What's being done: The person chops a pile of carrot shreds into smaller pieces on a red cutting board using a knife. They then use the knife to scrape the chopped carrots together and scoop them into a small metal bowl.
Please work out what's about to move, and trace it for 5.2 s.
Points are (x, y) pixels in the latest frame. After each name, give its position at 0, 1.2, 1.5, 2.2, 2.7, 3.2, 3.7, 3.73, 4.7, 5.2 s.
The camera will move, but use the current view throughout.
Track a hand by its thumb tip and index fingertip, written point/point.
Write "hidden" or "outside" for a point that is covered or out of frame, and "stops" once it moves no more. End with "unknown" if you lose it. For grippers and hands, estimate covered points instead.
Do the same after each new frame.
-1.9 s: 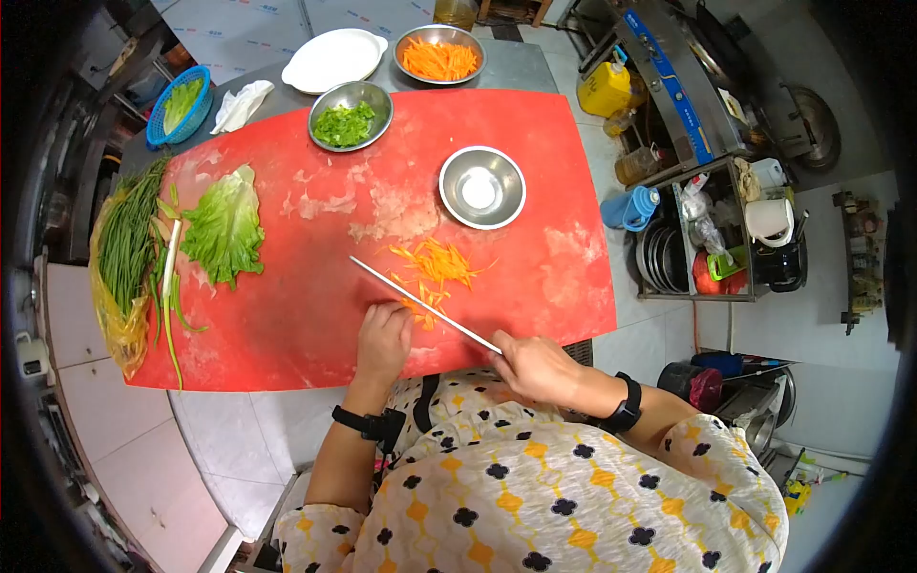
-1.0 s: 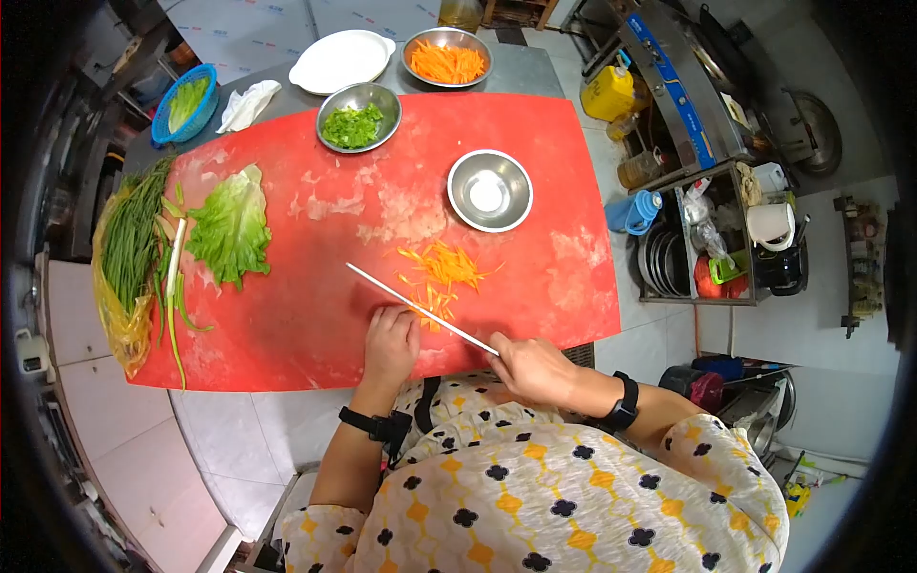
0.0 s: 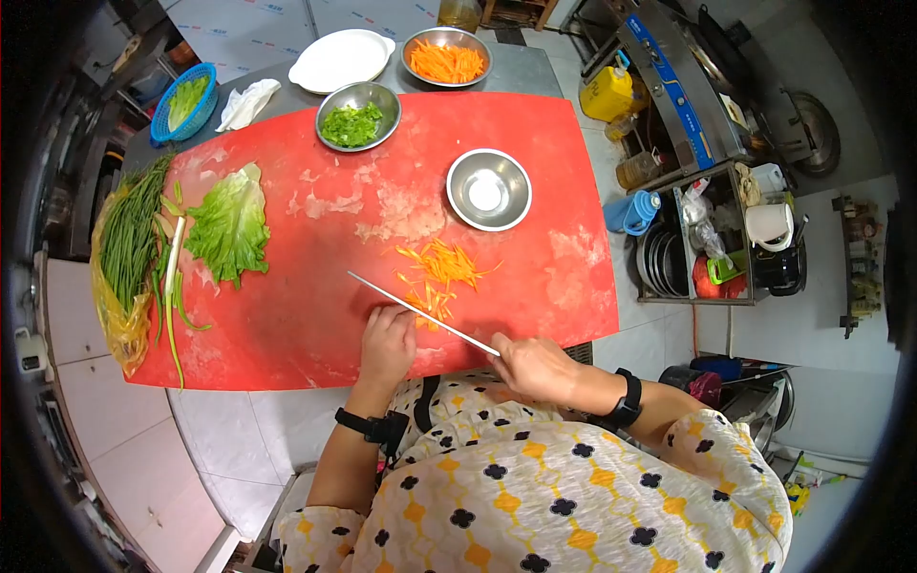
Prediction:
steel cleaver: (424, 314) (419, 303) (421, 315) (421, 325) (418, 317) (419, 310) (413, 308) (413, 308) (405, 319) (455, 267)
pile of carrot shreds: (440, 276) (440, 276) (440, 276) (440, 276) (440, 276) (440, 276) (440, 276) (440, 276) (440, 276) (424, 289)
left hand: (409, 322)/(411, 313) (407, 328)/(407, 320) (409, 328)/(410, 320) (409, 330)/(409, 321) (406, 333)/(406, 325) (406, 336)/(403, 327) (410, 339)/(410, 330) (410, 339)/(409, 330) (411, 340)/(412, 334) (421, 313)/(417, 299)
right hand: (492, 360)/(505, 353) (483, 355)/(495, 345) (488, 362)/(502, 356) (489, 369)/(503, 357) (487, 364)/(499, 354) (484, 360)/(494, 350) (479, 356)/(488, 347) (480, 357)/(489, 348) (475, 361)/(485, 353) (506, 321)/(509, 328)

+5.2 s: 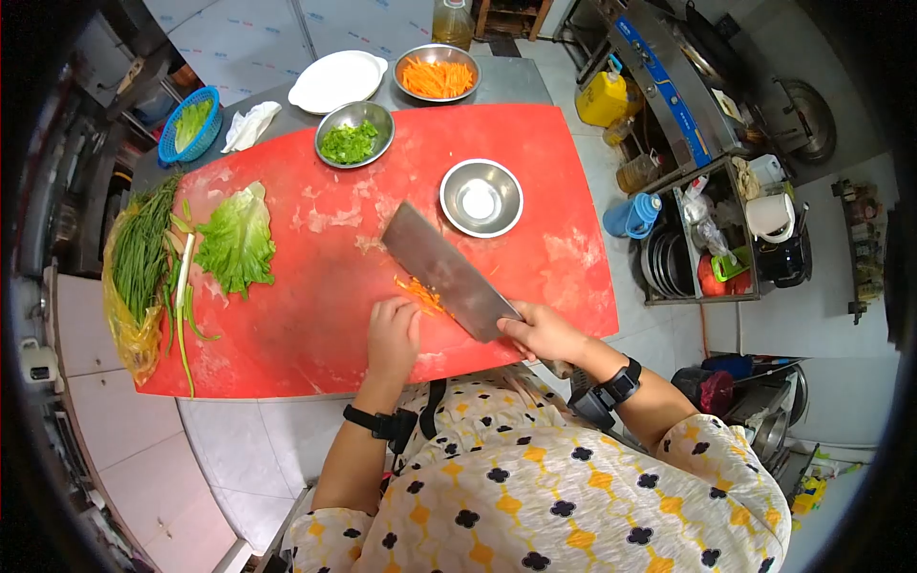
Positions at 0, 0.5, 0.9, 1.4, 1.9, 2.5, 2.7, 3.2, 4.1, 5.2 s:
steel cleaver: (449, 272) (478, 280) (476, 315) (479, 336) (513, 334) (519, 270) (513, 277) (519, 261) (462, 276) (436, 268)
pile of carrot shreds: (421, 295) (425, 287) (443, 267) (442, 270) (441, 276) (444, 296) (429, 298) (411, 300) (411, 304) (408, 291)
left hand: (419, 319)/(415, 305) (454, 346)/(426, 287) (380, 323)/(359, 269) (460, 361)/(455, 294) (415, 290)/(422, 256) (450, 318)/(446, 294) (441, 316)/(430, 296) (492, 293)/(489, 290) (407, 288)/(402, 273) (422, 303)/(396, 269)
right hand: (500, 322)/(504, 330) (530, 332)/(536, 340) (559, 351)/(542, 330) (557, 355)/(535, 345) (596, 364)/(582, 350) (575, 345)/(572, 321) (566, 350)/(560, 323) (573, 340)/(568, 311) (511, 331)/(504, 306) (484, 336)/(488, 321)

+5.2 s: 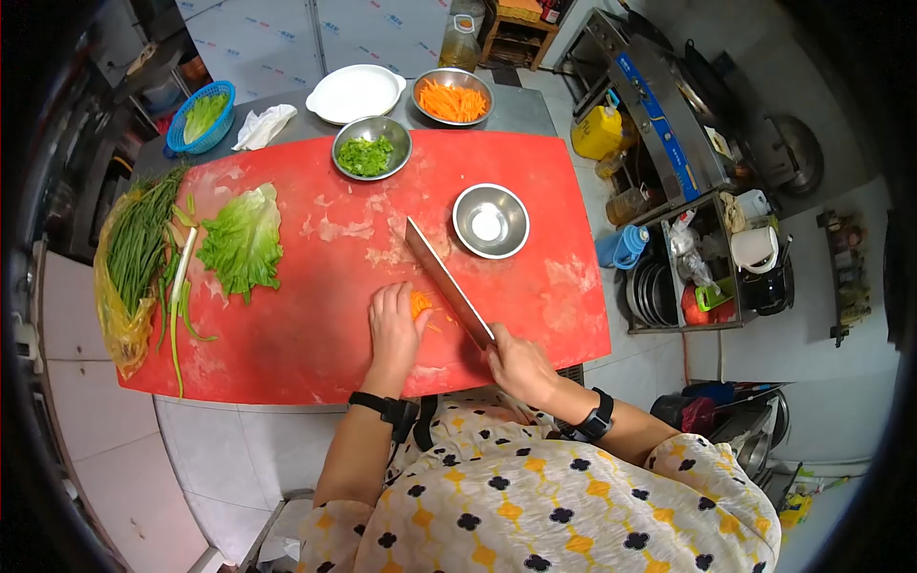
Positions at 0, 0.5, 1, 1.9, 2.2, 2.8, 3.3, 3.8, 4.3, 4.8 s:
steel cleaver: (449, 284) (453, 282) (430, 271) (430, 277) (444, 264) (435, 283) (435, 276) (442, 275) (429, 285) (423, 280)
left hand: (429, 318)/(407, 283) (426, 319)/(423, 291) (428, 318)/(413, 293) (423, 313)/(417, 301) (432, 301)/(425, 288) (427, 314)/(422, 301) (429, 310)/(425, 296) (388, 283)/(389, 278) (430, 324)/(416, 297) (431, 321)/(421, 303)
right hand: (492, 351)/(496, 337) (494, 347)/(500, 336) (482, 339)/(484, 324) (487, 338)/(493, 328) (494, 327)/(500, 318) (489, 339)/(497, 332) (487, 334)/(492, 322) (493, 335)/(498, 323) (488, 339)/(498, 333) (493, 334)/(493, 326)

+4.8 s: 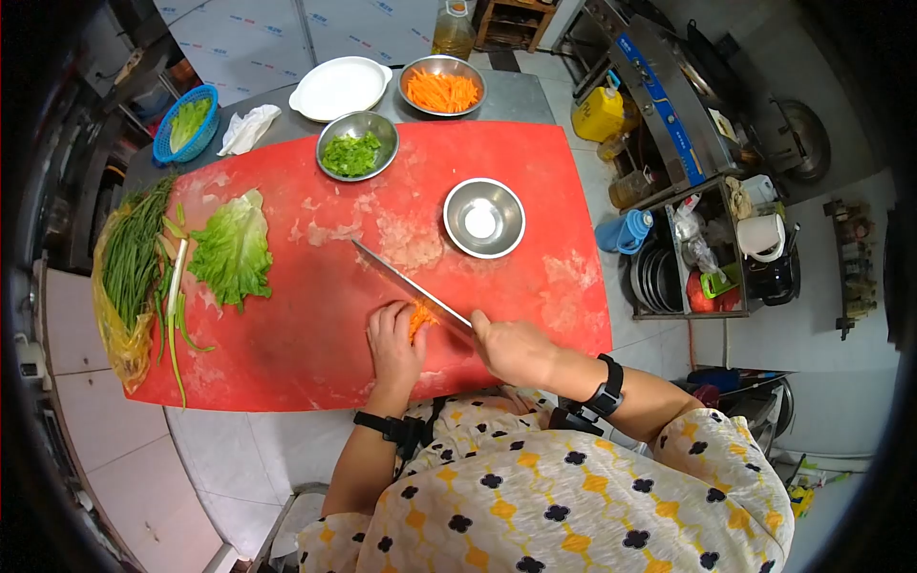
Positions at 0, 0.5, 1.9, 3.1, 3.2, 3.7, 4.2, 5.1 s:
left hand: (424, 325)/(413, 308) (419, 323)/(416, 317) (416, 324)/(413, 318) (411, 333)/(403, 319) stops
right hand: (487, 341)/(487, 332) (484, 347)/(484, 336) (465, 341)/(475, 333) (464, 351)/(474, 341) (462, 347)/(472, 338) (467, 344)/(475, 335) (464, 345)/(471, 336) (453, 347)/(462, 338)

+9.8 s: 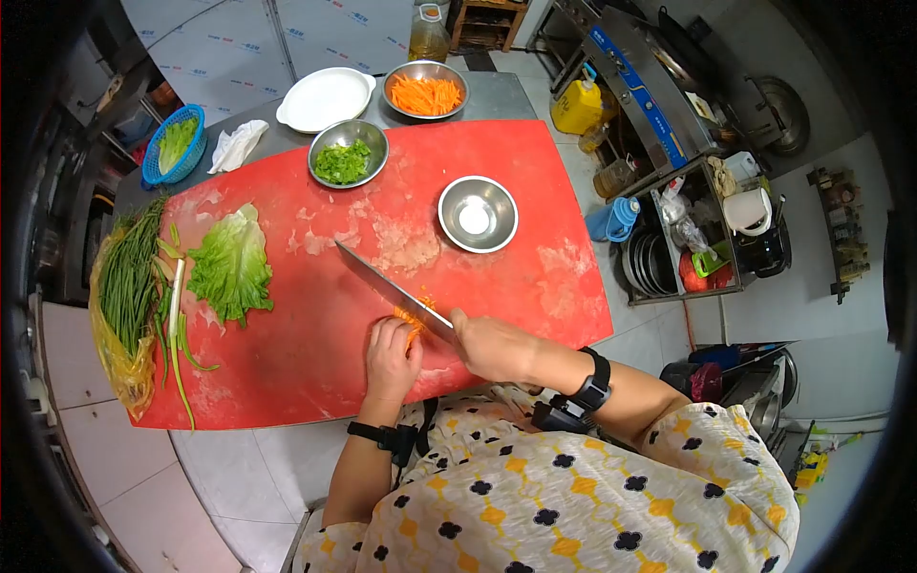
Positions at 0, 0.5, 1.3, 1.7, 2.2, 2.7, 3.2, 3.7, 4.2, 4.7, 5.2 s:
steel cleaver: (396, 289) (397, 291) (393, 290) (392, 291) (402, 294) (418, 283) (415, 284) (402, 290) (416, 286) (401, 283) (414, 285)
left hand: (412, 338)/(410, 328) (411, 340)/(408, 329) (411, 339)/(407, 329) (411, 339)/(407, 329) (409, 350)/(404, 331) (419, 329)/(413, 308) (419, 327)/(416, 319) (415, 324)/(413, 318) (402, 315)/(397, 305) (412, 319)/(409, 313) (423, 322)/(411, 315)
right hand: (468, 342)/(464, 331) (468, 348)/(464, 334) (463, 343)/(459, 332) (451, 342)/(458, 332) (456, 344)/(466, 334) (472, 336)/(484, 329) (481, 336)/(488, 329) (469, 340)/(478, 333) (477, 338)/(488, 329) (467, 335)/(473, 327) (479, 338)/(489, 329)

